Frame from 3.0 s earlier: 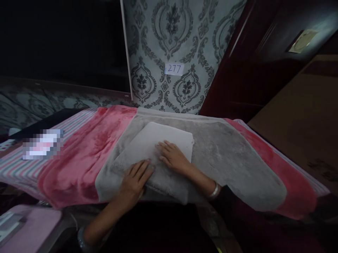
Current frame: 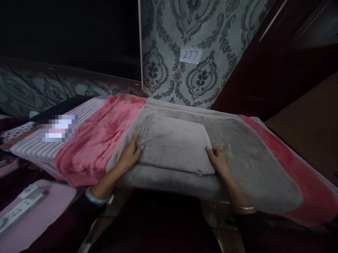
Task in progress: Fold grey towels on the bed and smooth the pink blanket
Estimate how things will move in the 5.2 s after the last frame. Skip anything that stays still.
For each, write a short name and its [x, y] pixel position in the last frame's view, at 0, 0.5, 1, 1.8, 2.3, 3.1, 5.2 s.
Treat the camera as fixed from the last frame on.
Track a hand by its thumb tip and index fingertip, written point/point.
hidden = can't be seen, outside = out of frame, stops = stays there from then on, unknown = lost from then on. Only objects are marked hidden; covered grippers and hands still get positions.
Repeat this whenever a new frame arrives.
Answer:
small folded grey towel: [173, 143] [172, 144] [173, 142] [173, 142] [173, 142] [173, 142] [185, 143]
left hand: [142, 145]/[137, 135] [140, 144]/[137, 134] [162, 131]/[158, 122] [165, 124]/[163, 120] [163, 124]/[161, 121] [166, 155]/[167, 141] unknown
right hand: [206, 147]/[206, 150] [206, 148]/[206, 146] [170, 136]/[171, 127] [178, 126]/[178, 121] [185, 126]/[186, 123] [171, 156]/[174, 143] [210, 129]/[209, 118]

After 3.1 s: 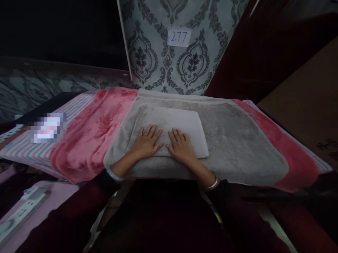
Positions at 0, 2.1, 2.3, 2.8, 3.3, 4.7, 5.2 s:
small folded grey towel: [169, 131] [179, 131] [184, 139] stops
right hand: [167, 144]/[168, 132] [203, 114]/[202, 104] [208, 120]/[206, 112] [164, 135]/[159, 127] [191, 119]/[190, 114] [224, 158]/[224, 152] [205, 159]/[206, 156]

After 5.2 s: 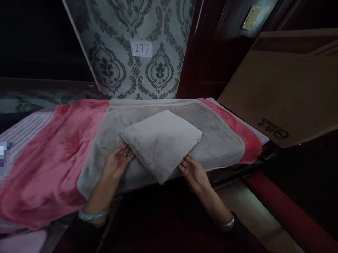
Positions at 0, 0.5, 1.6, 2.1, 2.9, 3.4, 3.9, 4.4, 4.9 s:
small folded grey towel: [162, 142] [162, 139] [174, 152] [151, 129] [152, 137] stops
left hand: [124, 145]/[123, 144] [124, 148]/[124, 146] [141, 140]/[144, 141] [121, 136]/[121, 132] [158, 156]/[153, 141] [158, 155]/[157, 140] [158, 155]/[159, 142] [158, 156]/[158, 143] [157, 168]/[161, 151]
right hand: [185, 156]/[185, 153] [174, 150]/[176, 146] [193, 149]/[194, 144] [178, 124]/[175, 118] [159, 148]/[157, 137] [163, 135]/[163, 126] [154, 130]/[152, 123] [171, 141]/[169, 133] [184, 152]/[182, 149]

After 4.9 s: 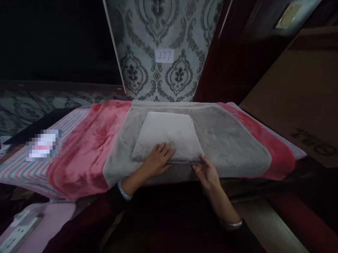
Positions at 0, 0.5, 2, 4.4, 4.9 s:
small folded grey towel: [168, 136] [168, 136] [188, 156] [180, 144] [290, 153]
left hand: [170, 166]/[175, 151] [165, 162]/[173, 152] [226, 124]/[223, 123] [170, 126]/[171, 127] [286, 112]/[277, 109]
right hand: [199, 154]/[196, 151] [177, 151]/[177, 153] [216, 158]/[220, 149] [212, 150]/[209, 146] outside

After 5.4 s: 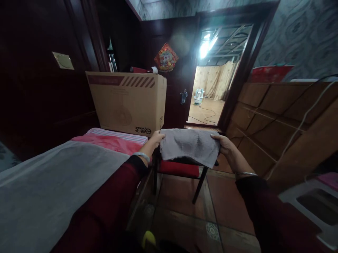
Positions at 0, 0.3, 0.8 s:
left hand: [166, 127]/[166, 127] [168, 135]/[167, 132] [166, 133]/[163, 128]
right hand: [209, 137]/[210, 135] [210, 135]/[212, 132] [200, 135]/[201, 126]

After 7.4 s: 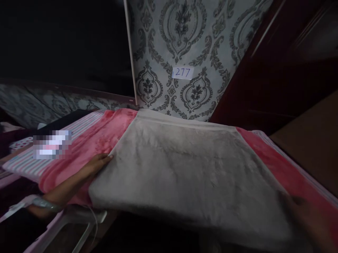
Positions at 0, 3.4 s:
large grey towel: [187, 169] [175, 154]
left hand: [118, 157]/[114, 160] [134, 116]/[131, 115]
right hand: [281, 189]/[278, 195] [227, 128]/[233, 126]

